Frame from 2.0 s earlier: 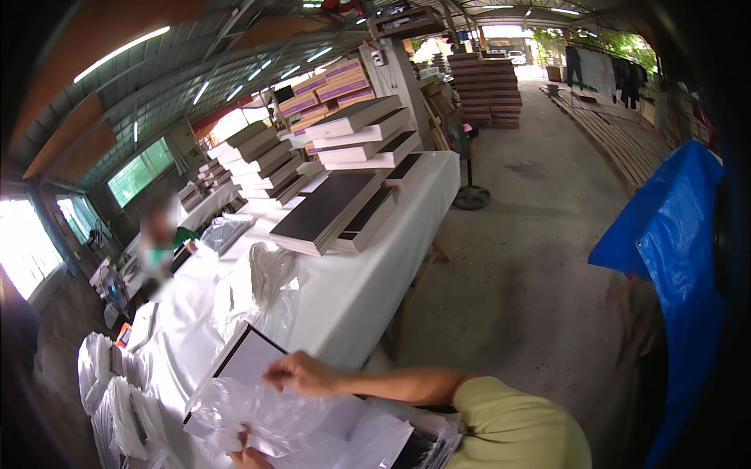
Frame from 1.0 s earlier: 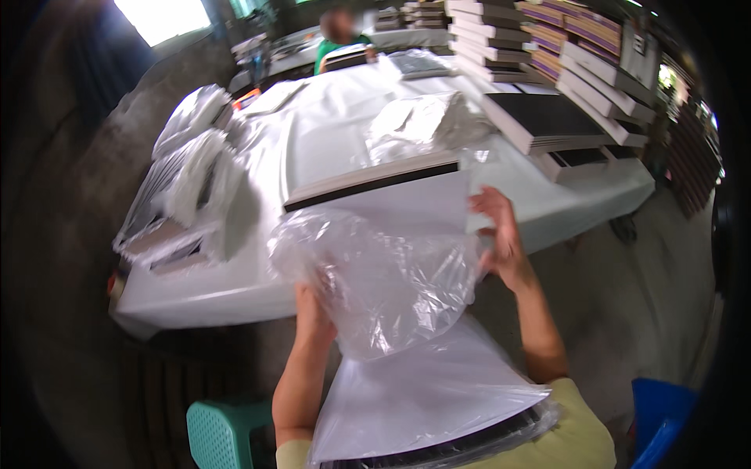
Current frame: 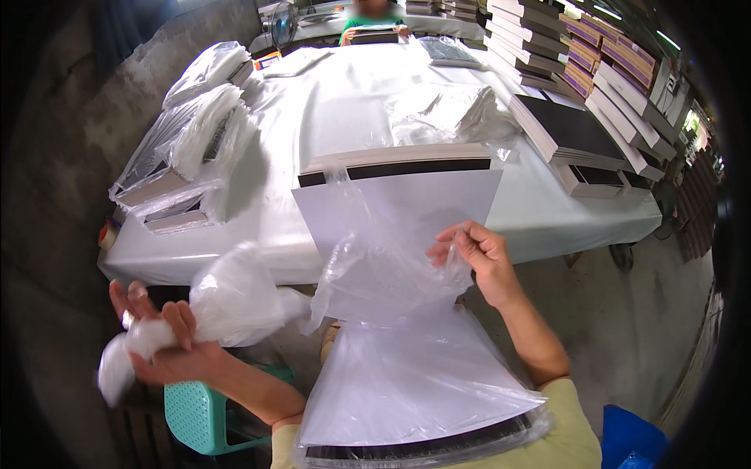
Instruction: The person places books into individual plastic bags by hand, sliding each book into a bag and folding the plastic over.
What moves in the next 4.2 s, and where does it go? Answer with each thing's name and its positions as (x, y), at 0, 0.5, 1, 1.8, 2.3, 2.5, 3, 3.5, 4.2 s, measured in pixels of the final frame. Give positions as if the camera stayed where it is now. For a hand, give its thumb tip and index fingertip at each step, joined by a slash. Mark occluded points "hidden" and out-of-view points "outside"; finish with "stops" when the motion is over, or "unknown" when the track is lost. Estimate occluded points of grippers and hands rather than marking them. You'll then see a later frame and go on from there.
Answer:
bunch of clear plastic bags: (194, 319) (388, 271) (382, 273) hidden hidden hidden hidden (285, 232) (313, 292)
clear plastic bag: (387, 270) (438, 269) (436, 288) (368, 301) (470, 293) (474, 292) (438, 310) (441, 209) (399, 330)
black and white board: (399, 229) (399, 229) (399, 229) (399, 229) (399, 229) (399, 229) (399, 229) (415, 225) (398, 329)
left hand: (130, 355)/(119, 282) (406, 269)/(405, 260) (423, 264)/(414, 257) (373, 308)/(384, 264) (368, 281)/(365, 245) (359, 280)/(357, 249) (314, 267)/(312, 244) (282, 224)/(271, 202) (337, 300)/(341, 295)
right hand: (459, 233)/(448, 251) (458, 256)/(469, 202) (446, 245)/(443, 252) (491, 289)/(447, 292) (488, 308)/(459, 283) (486, 352)/(451, 323) (512, 352)/(482, 295) (490, 209)/(491, 174) (463, 305)/(459, 293)

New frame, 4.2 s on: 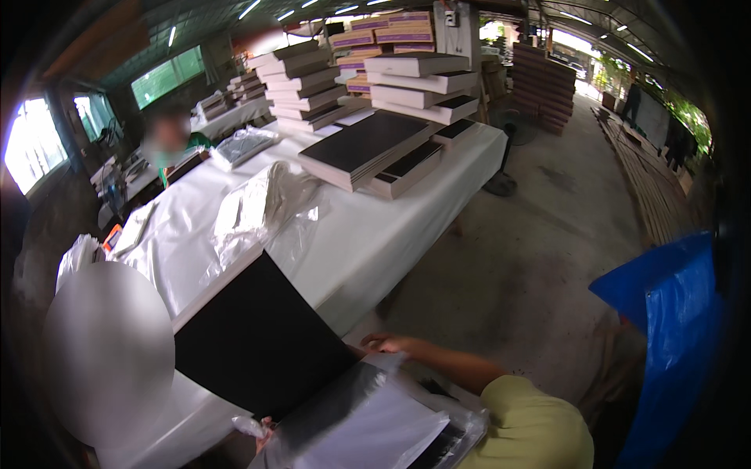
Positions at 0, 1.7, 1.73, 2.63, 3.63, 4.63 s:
bunch of clear plastic bags: (249, 428) (207, 424) (208, 425) (203, 444) outside (205, 451)
clear plastic bag: (334, 410) (398, 452) stops
clear plastic bag: hidden (214, 408) (216, 409) (239, 422) (256, 421) (292, 396)
black and white board: (334, 410) (398, 452) stops
left hand: (270, 422)/(272, 416) (184, 396)/(207, 408) (186, 397)/(208, 408) (234, 412)/(197, 392) outside/(248, 451) (232, 455)/(205, 422)
right hand: (367, 355)/(359, 348) (254, 347)/(261, 344) (254, 347)/(262, 343) (280, 340)/(280, 335) (381, 328)/(295, 347) (357, 358)/(305, 341)

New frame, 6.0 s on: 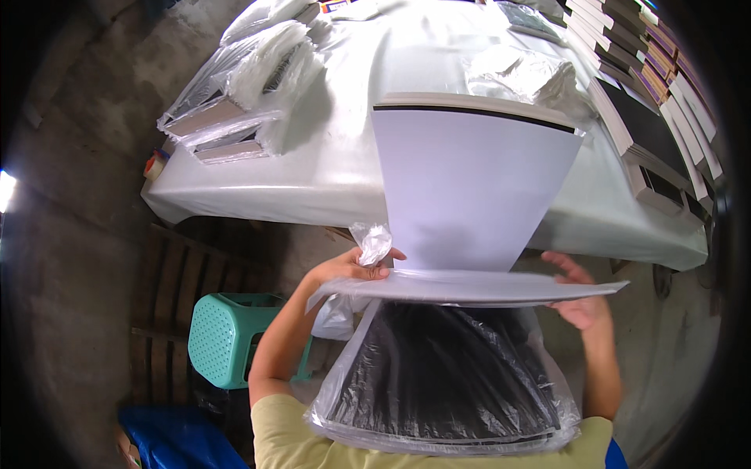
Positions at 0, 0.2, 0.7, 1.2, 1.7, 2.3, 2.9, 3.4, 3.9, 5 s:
bunch of clear plastic bags: (361, 260) (372, 261) (340, 257) (437, 214) (444, 223) (445, 225) (436, 226) (420, 244) (427, 238) (432, 238)
clear plastic bag: (464, 288) (452, 341) (465, 357) stops
clear plastic bag: hidden hidden hidden hidden hidden hidden (475, 211) (472, 241) (475, 237) (470, 242)
black and white board: (464, 288) (452, 341) (465, 357) stops
left hand: (390, 274)/(399, 260) (389, 271)/(390, 265) (320, 240)/(349, 220) (439, 219)/(444, 208) (463, 220)/(462, 209) (448, 206)/(444, 198) (435, 202)/(444, 197) (393, 194)/(413, 216) (471, 224)/(460, 229) (460, 213)/(452, 223)
right hand: (557, 278)/(549, 252) (516, 285)/(512, 277) (530, 267)/(534, 260) (463, 203)/(466, 209) (480, 199)/(474, 184) (474, 200)/(483, 172) (506, 192)/(504, 171) (497, 183)/(511, 191) (507, 188)/(509, 180) (511, 188)/(502, 199)

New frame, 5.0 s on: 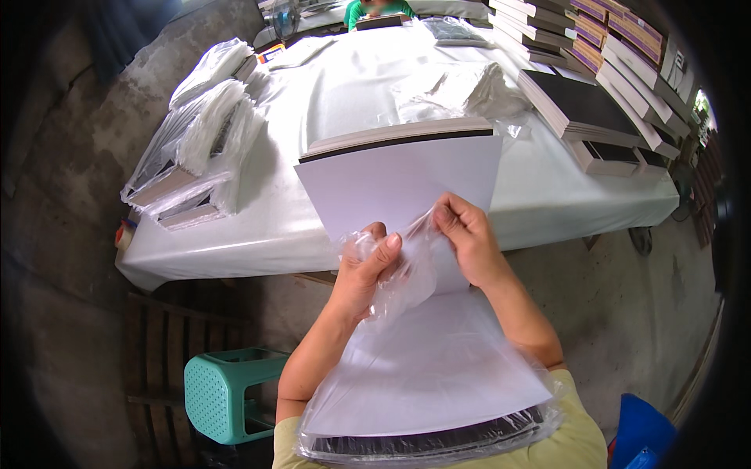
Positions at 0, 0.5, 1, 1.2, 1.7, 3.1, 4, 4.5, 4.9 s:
bunch of clear plastic bags: (373, 267) (306, 263) (309, 267) (307, 300) (283, 269) (321, 305) (357, 245) (374, 244) (374, 245)
clear plastic bag: (411, 264) (380, 261) (407, 271) (378, 271) (393, 267) (433, 382) (426, 381) stops
black and white board: (401, 199) (401, 199) (401, 199) (401, 199) (401, 199) (432, 382) (426, 381) stops
left hand: (394, 240)/(392, 250) (272, 250)/(294, 221) (270, 256)/(292, 234) (244, 280)/(298, 241) (302, 267)/(296, 252) (331, 289)/(335, 291) (368, 241)/(375, 228) (405, 250)/(405, 232) (400, 251)/(394, 224)
right hand: (441, 205)/(435, 217) (491, 293)/(480, 291) (558, 224)/(491, 194) (483, 308)/(451, 269) (502, 288)/(483, 243) (484, 279)/(486, 271) (408, 241)/(412, 238) (412, 227)/(388, 203) (416, 214)/(421, 205)

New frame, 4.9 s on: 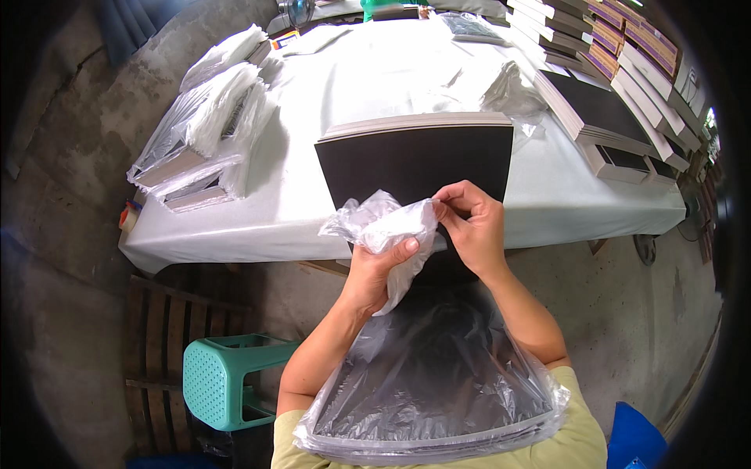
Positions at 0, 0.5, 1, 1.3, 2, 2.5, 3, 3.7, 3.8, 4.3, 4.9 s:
bunch of clear plastic bags: (387, 234) (381, 236) (376, 242) (303, 269) (367, 241) (312, 250) (295, 252) (303, 260) (296, 262) (317, 205) (297, 284)
clear plastic bag: hidden hidden (415, 227) (460, 242) (431, 250) (400, 269) (398, 301) (425, 251) (441, 254) (425, 166) (432, 268)
black and white board: (417, 182) (417, 182) (417, 182) (417, 182) (417, 182) (417, 182) (417, 182) (417, 182) (417, 182) (424, 208) (429, 285)
left hand: (413, 241)/(407, 214) (388, 233)/(393, 219) (393, 230)/(403, 224) (267, 242)/(272, 249) (409, 223)/(396, 219) (283, 221)/(308, 209) (291, 249)/(321, 212) (295, 279)/(314, 225) (319, 291)/(331, 235) (322, 176)/(314, 133) (311, 263)/(319, 251)
right hand: (431, 204)/(436, 196) (424, 217)/(432, 194) (423, 209)/(425, 210) (537, 171)/(539, 161) (454, 204)/(458, 201) (492, 323)/(449, 275) (487, 335)/(467, 332) (573, 285)/(505, 190) (550, 268)/(503, 197) (516, 155)/(513, 110) (556, 261)/(568, 247)

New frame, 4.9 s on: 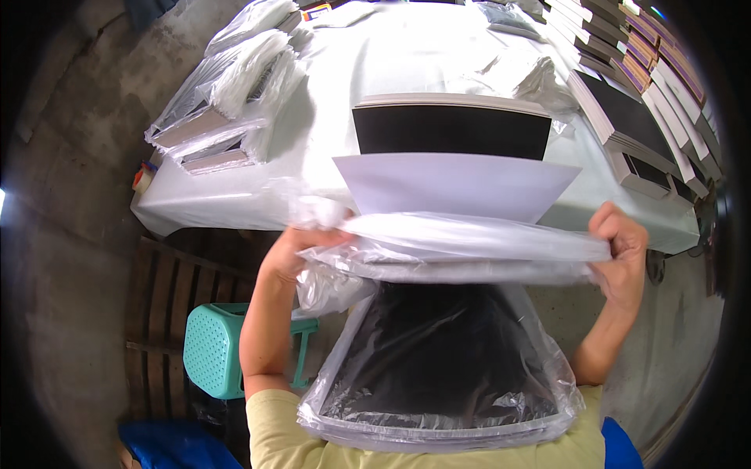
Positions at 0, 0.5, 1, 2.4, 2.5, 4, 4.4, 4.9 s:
bunch of clear plastic bags: (319, 252) (355, 263) (363, 272) (383, 222) (383, 225) (397, 221) (375, 217) (378, 283)
clear plastic bag: (464, 249) (448, 305) (453, 348) (460, 343) stops
clear plastic bag: hidden hidden hidden (447, 221) (448, 221) (462, 234) (457, 247) (516, 252)
black and white board: (464, 264) (449, 305) (449, 348) (460, 343) stops
left hand: (337, 231)/(346, 220) (368, 271)/(371, 272) (393, 280)/(387, 268) (424, 214)/(421, 201) (426, 216)/(422, 202) (469, 221)/(449, 209) (399, 201)/(416, 206) (366, 244)/(399, 236)
right hand: (582, 260)/(594, 248) (501, 280)/(500, 275) (515, 274)/(508, 262) (449, 189)/(452, 186) (449, 191)/(450, 184) (483, 200)/(493, 202) (511, 287)/(481, 251) (575, 289)/(552, 242)

